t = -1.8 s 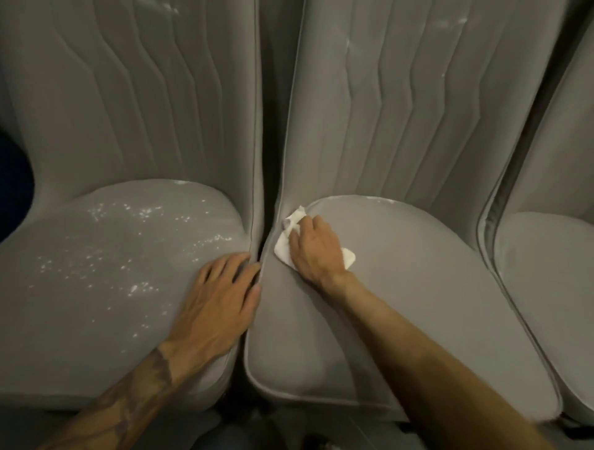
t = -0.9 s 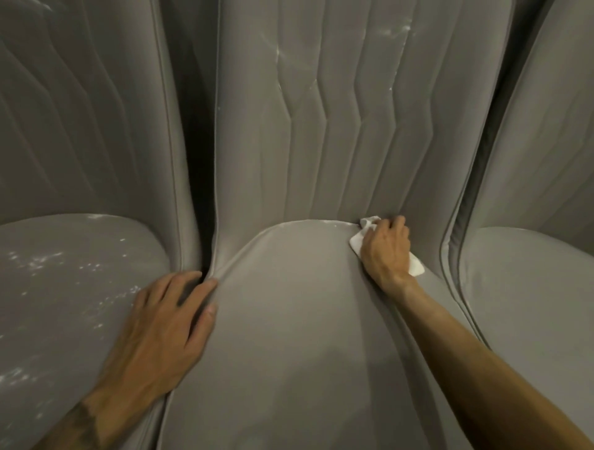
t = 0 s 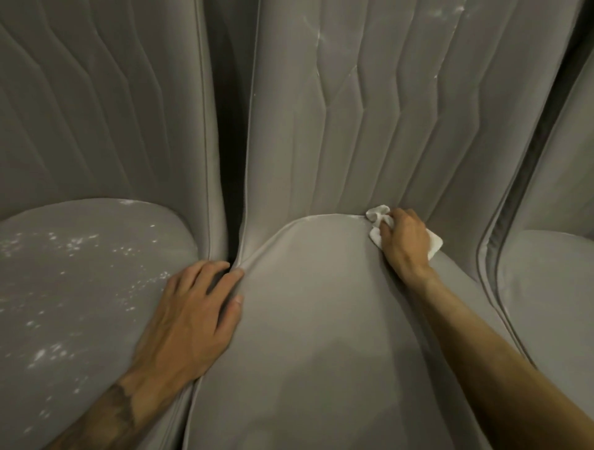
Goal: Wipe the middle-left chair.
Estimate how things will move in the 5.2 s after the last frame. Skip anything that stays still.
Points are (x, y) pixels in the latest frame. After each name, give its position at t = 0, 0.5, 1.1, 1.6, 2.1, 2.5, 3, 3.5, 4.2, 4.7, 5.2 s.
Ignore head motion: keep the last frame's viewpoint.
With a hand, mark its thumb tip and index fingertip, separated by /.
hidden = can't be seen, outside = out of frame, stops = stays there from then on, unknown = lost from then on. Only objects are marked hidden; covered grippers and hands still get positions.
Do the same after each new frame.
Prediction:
white cleaning cloth: (401, 235) (365, 226) (372, 223) (326, 227) (329, 224) (310, 233) (304, 237) (289, 249) (273, 266) (254, 292) (253, 282)
left hand: (234, 296)/(235, 274) (232, 296)/(234, 272) (233, 297)/(235, 273) (231, 297)/(234, 273) (233, 298)/(236, 273) (232, 297)/(236, 275) (231, 297)/(235, 274) (231, 296)/(236, 275) (219, 299)/(219, 292) (215, 298)/(214, 281) (204, 291)/(209, 282)
right hand: (386, 221)/(388, 224) (348, 217)/(351, 222) (357, 218)/(360, 220) (315, 224)/(311, 223) (320, 218)/(319, 217) (296, 230)/(300, 231) (290, 236)/(289, 232) (271, 249)/(275, 249) (258, 260)/(263, 262) (229, 291)/(234, 289) (231, 274)/(234, 270)

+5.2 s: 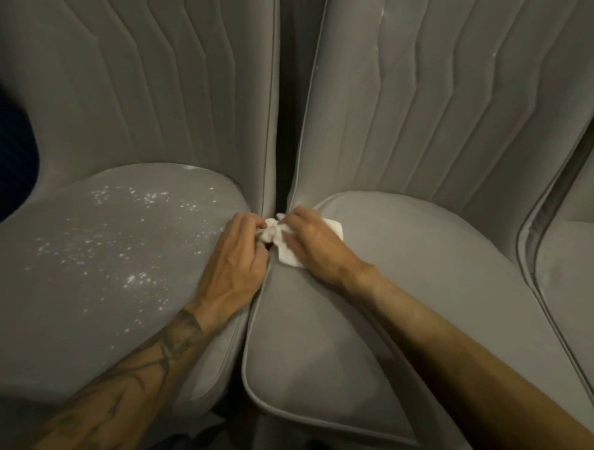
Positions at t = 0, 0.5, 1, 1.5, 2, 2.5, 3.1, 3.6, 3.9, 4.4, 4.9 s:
white cleaning cloth: (301, 239) (328, 228) (332, 224) (332, 223) (369, 179) (534, 11) outside outside outside outside outside
left hand: (259, 242)/(263, 237) (285, 250)/(278, 231) (289, 251)/(279, 233) (287, 253)/(279, 237) (324, 161)/(319, 121) (348, 66)/(344, 10) stops
right hand: (283, 230)/(283, 229) (311, 222)/(314, 219) (317, 214)/(322, 211) (317, 216)/(318, 215) (357, 168)/(353, 165) outside outside outside outside outside outside

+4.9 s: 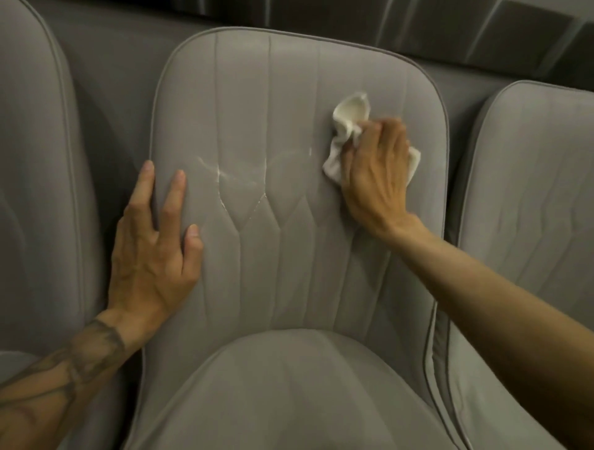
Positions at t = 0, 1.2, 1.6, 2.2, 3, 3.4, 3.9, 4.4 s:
white cleaning cloth: (366, 148) (349, 238) (396, 188) (409, 224) (331, 201) (302, 179) (297, 133) (297, 110)
right hand: (351, 143)/(360, 139) (331, 234)/(341, 229) (384, 176)/(391, 179) (394, 221)/(401, 219) (318, 196)/(326, 191) (290, 174)/(298, 168) (276, 126)/(288, 120) (279, 98)/(293, 102)

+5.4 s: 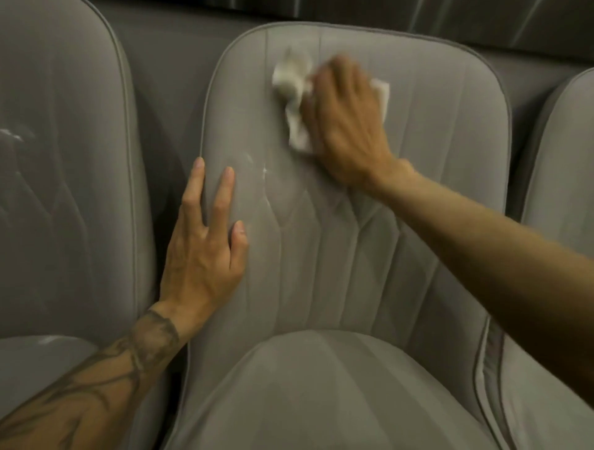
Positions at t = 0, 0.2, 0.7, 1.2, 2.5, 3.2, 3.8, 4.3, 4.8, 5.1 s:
white cleaning cloth: (327, 106) (303, 155) (301, 225) (313, 221) (311, 200) (252, 174) (247, 121) (233, 80) (221, 145) (201, 363)
left hand: (235, 221)/(225, 169) (236, 222)/(225, 171) (235, 221)/(223, 170) (235, 221)/(222, 171) (234, 221)/(222, 171) (202, 226)/(197, 178) (147, 202)/(140, 139) (147, 201)/(140, 140) (144, 199)/(134, 136) (141, 197)/(132, 137)
right hand: (302, 96)/(315, 96) (290, 150)/(298, 150) (285, 221)/(291, 212) (295, 215)/(300, 208) (295, 200)/(301, 191) (230, 165)/(242, 168) (221, 108)/(238, 112) (206, 61)/(224, 67) (196, 134)/(212, 137) (173, 371)/(185, 364)

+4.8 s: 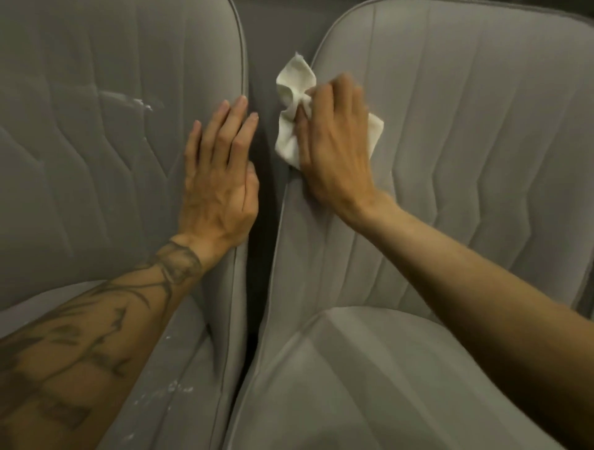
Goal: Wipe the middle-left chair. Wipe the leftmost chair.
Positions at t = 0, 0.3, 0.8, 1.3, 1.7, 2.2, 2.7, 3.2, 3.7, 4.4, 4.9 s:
white cleaning cloth: (322, 121) (280, 319) (281, 358) (264, 398) (244, 432) (168, 407) (164, 376) (173, 348) (135, 347) (189, 350) (157, 350)
left hand: (246, 168)/(247, 109) (244, 165)/(245, 109) (227, 272)/(224, 220) (177, 358)/(187, 314) (83, 410)/(110, 366) (28, 423)/(64, 388) (7, 413)/(46, 380) outside outside stops
right hand: (303, 109)/(313, 112) (258, 322)/(266, 318) (260, 349)/(265, 351) (245, 372)/(254, 384) (230, 401)/(247, 407) (153, 387)/(177, 382) (149, 356)/(169, 356) (161, 330)/(176, 329) (120, 330)/(140, 335) (179, 329)/(196, 333) (142, 334)/(161, 342)

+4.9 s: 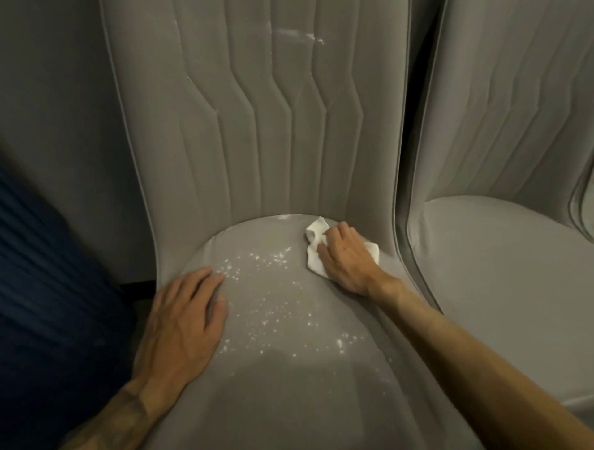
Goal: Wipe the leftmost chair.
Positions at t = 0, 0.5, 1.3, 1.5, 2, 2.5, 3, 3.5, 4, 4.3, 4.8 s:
white cleaning cloth: (338, 251) (346, 248) (293, 245) (259, 265) (237, 269) (241, 256) (265, 274) (302, 302) (355, 292) (343, 322) (382, 315)
left hand: (220, 297)/(219, 279) (219, 296)/(219, 280) (197, 306)/(200, 296) (177, 315)/(184, 301) (173, 319)/(183, 300) (172, 318)/(182, 301) (174, 317)/(181, 298) (175, 318)/(183, 303) stops
right hand: (324, 242)/(333, 246) (328, 246)/(331, 242) (277, 240)/(287, 239) (239, 263)/(252, 260) (219, 269)/(232, 266) (221, 251)/(235, 246) (246, 272)/(259, 271) (284, 293)/(295, 298) (337, 283)/(346, 286) (324, 314)/(335, 319) (363, 305)/(372, 308)

